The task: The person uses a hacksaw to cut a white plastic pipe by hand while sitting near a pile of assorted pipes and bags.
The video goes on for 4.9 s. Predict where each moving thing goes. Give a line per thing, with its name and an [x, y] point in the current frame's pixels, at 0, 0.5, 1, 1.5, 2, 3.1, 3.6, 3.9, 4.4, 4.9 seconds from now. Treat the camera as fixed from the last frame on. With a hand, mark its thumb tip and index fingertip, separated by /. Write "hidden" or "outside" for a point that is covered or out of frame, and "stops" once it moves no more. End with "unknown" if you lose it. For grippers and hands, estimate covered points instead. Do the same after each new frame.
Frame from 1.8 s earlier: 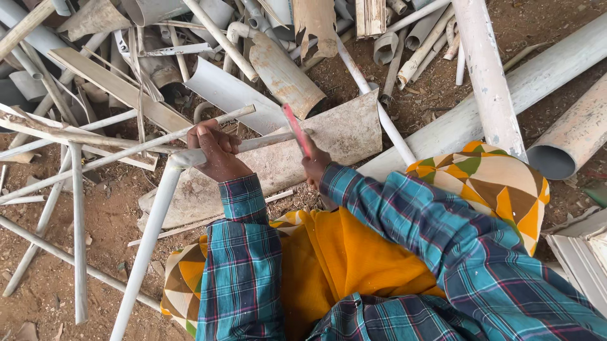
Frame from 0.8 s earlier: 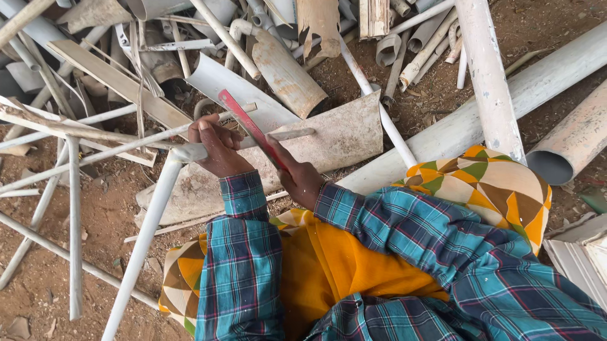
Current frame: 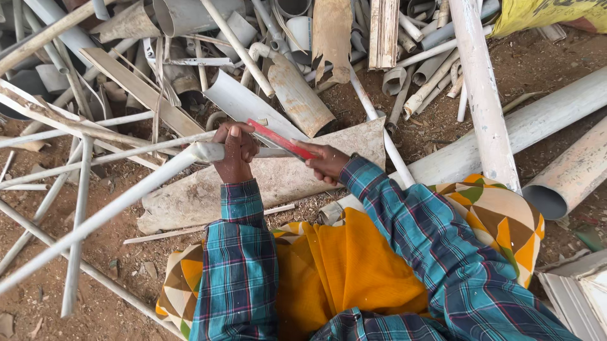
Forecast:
bent white plastic pipe: [201, 152] [209, 154] [216, 152] [217, 158] [216, 155] [211, 158] stops
red hacksaw blade: [283, 141] [310, 144] [318, 143] [294, 144] [295, 143] [275, 146] [282, 144] [296, 150] [272, 147] [278, 146]
left hand: [233, 129]/[249, 136] [243, 129]/[258, 135] [248, 130]/[261, 137] [249, 131]/[262, 137] [248, 131]/[261, 137] [240, 134]/[253, 141] stops
right hand: [314, 165]/[304, 146] [324, 162]/[316, 143] [329, 160]/[320, 140] [327, 163]/[315, 143] [328, 164]/[315, 145] [307, 171]/[294, 146] [313, 171]/[302, 146] [317, 169]/[301, 143] [306, 171]/[291, 146] [309, 170]/[290, 146]

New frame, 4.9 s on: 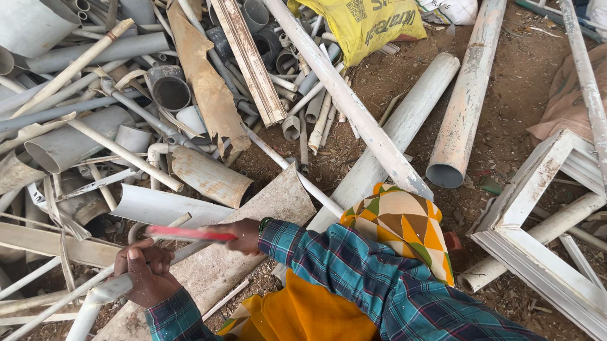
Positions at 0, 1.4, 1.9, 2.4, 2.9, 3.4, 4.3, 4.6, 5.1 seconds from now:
red hacksaw blade: [193, 234] [236, 220] [222, 226] [197, 226] [194, 236] [207, 227] [227, 214] [232, 215] [247, 222]
left hand: [130, 252]/[149, 250] [126, 253]/[142, 250] [129, 250]/[146, 246] [125, 246]/[139, 246] stops
right hand: [234, 243]/[206, 228] [240, 245]/[221, 226] [236, 249]/[220, 230] [228, 255]/[223, 230] [223, 267]/[225, 251] [229, 253]/[228, 235] [245, 242]/[245, 226] [252, 242]/[249, 231] [251, 238]/[251, 237]

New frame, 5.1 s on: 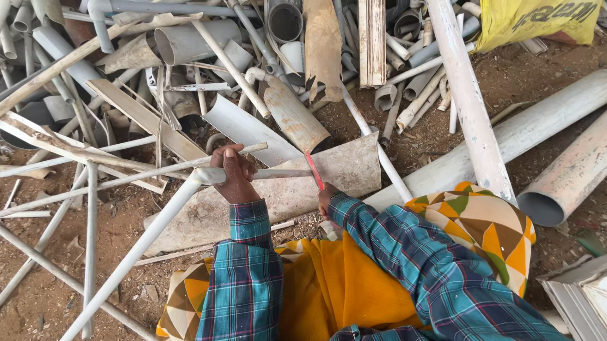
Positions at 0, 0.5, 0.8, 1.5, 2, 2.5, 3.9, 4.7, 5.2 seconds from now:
bent white plastic pipe: [204, 176] [201, 176] [199, 175] [218, 178] [230, 180] [233, 178] [198, 140] [209, 130] [213, 124]
red hacksaw blade: [315, 173] [290, 172] [296, 166] [265, 153] [277, 150] [251, 146] [294, 142] [300, 153] [284, 141]
left hand: [227, 148]/[238, 150] [221, 148]/[231, 149] [220, 148]/[229, 149] [236, 152]/[216, 136] [243, 153]/[223, 140] [247, 155]/[227, 143] [236, 112]/[245, 111] [244, 108]/[251, 111] [252, 109]/[256, 112]
right hand: [314, 189]/[313, 188] [290, 200]/[292, 195] [294, 199]/[299, 194] [280, 190]/[281, 191] [285, 182]/[288, 179] [277, 181]/[279, 176] [296, 178]/[296, 176] [301, 180]/[299, 179] [297, 182]/[294, 180]

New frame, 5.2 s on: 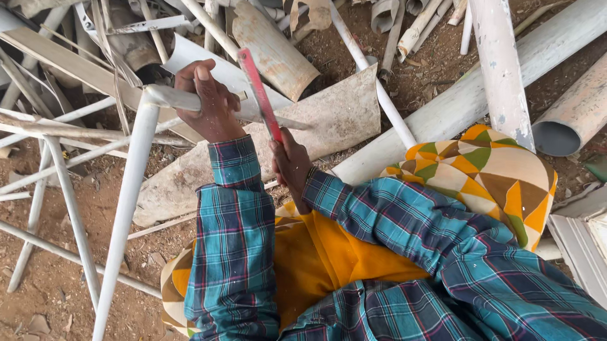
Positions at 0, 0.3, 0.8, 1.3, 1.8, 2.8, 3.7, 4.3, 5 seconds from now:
bent white plastic pipe: [157, 96] [161, 102] [161, 104] [171, 101] [153, 99] [160, 113] [163, 114] [161, 115] [171, 118]
red hacksaw blade: [261, 99] [289, 112] [261, 104] [270, 102] [288, 115] [303, 121] [304, 123] [254, 95] [299, 108]
left hand: [201, 70]/[210, 71] [197, 70]/[207, 73] [196, 77]/[206, 79] [201, 80]/[212, 81] [189, 77]/[202, 78] [194, 83]/[204, 85] [196, 82]/[205, 85] [197, 85]/[208, 88] [202, 88]/[212, 90]
right hand: [281, 145]/[279, 142] [290, 141]/[288, 139] [278, 146]/[277, 146] [285, 144]/[285, 146] [293, 146]/[294, 144] [298, 140]/[296, 142] [298, 138]/[298, 142] [278, 133]/[276, 138] [300, 125]/[302, 127]

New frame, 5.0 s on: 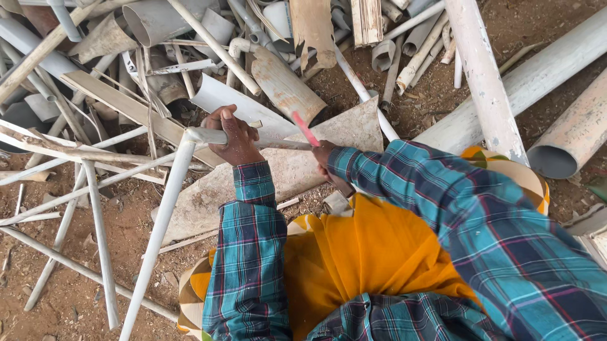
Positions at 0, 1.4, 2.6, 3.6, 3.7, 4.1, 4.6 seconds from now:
bent white plastic pipe: [194, 135] [211, 91] [206, 115] [203, 122] [203, 123] [211, 131] [216, 136]
red hacksaw blade: [307, 131] [312, 145] [316, 141] [316, 145] [299, 136] [300, 136] [291, 107]
left hand: [224, 110]/[231, 112] [240, 74]/[247, 76] [236, 93]/[244, 94] [235, 99]/[243, 101] [231, 98]/[240, 100] [233, 102]/[243, 97] [230, 112]/[249, 103]
right hand: [308, 146]/[310, 148] [308, 158]/[307, 160] [309, 155]/[311, 160] [310, 160]/[310, 162] [300, 162]/[299, 162] [298, 159]/[297, 159] [302, 141]/[302, 141]

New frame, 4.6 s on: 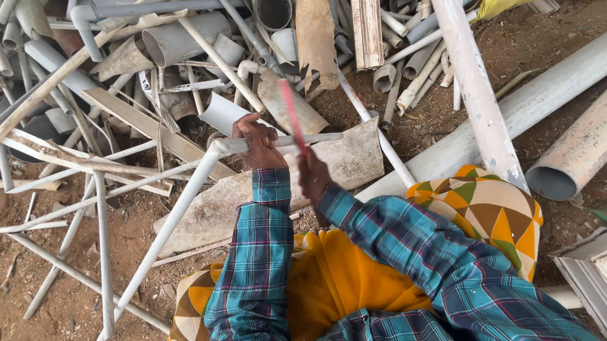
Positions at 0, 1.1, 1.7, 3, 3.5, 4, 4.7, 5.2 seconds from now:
bent white plastic pipe: [222, 148] [161, 161] [176, 192] [128, 185] [77, 142] [139, 186] [165, 179] [157, 173]
red hacksaw blade: [294, 121] [308, 106] [283, 129] [285, 117] [255, 160] [289, 184] hidden hidden
left hand: [236, 125]/[254, 118] [169, 130]/[183, 124] [174, 166]/[197, 156] [144, 158]/[166, 150] [22, 200]/[10, 140] [131, 170]/[137, 175] [139, 161]/[151, 154] [135, 162]/[145, 149]
right hand: [303, 154]/[303, 154] [308, 145]/[310, 149] [300, 157]/[302, 154] [289, 156]/[300, 132] [281, 192]/[279, 173] [313, 197]/[304, 181] [330, 141]/[323, 126] [308, 167]/[310, 154]

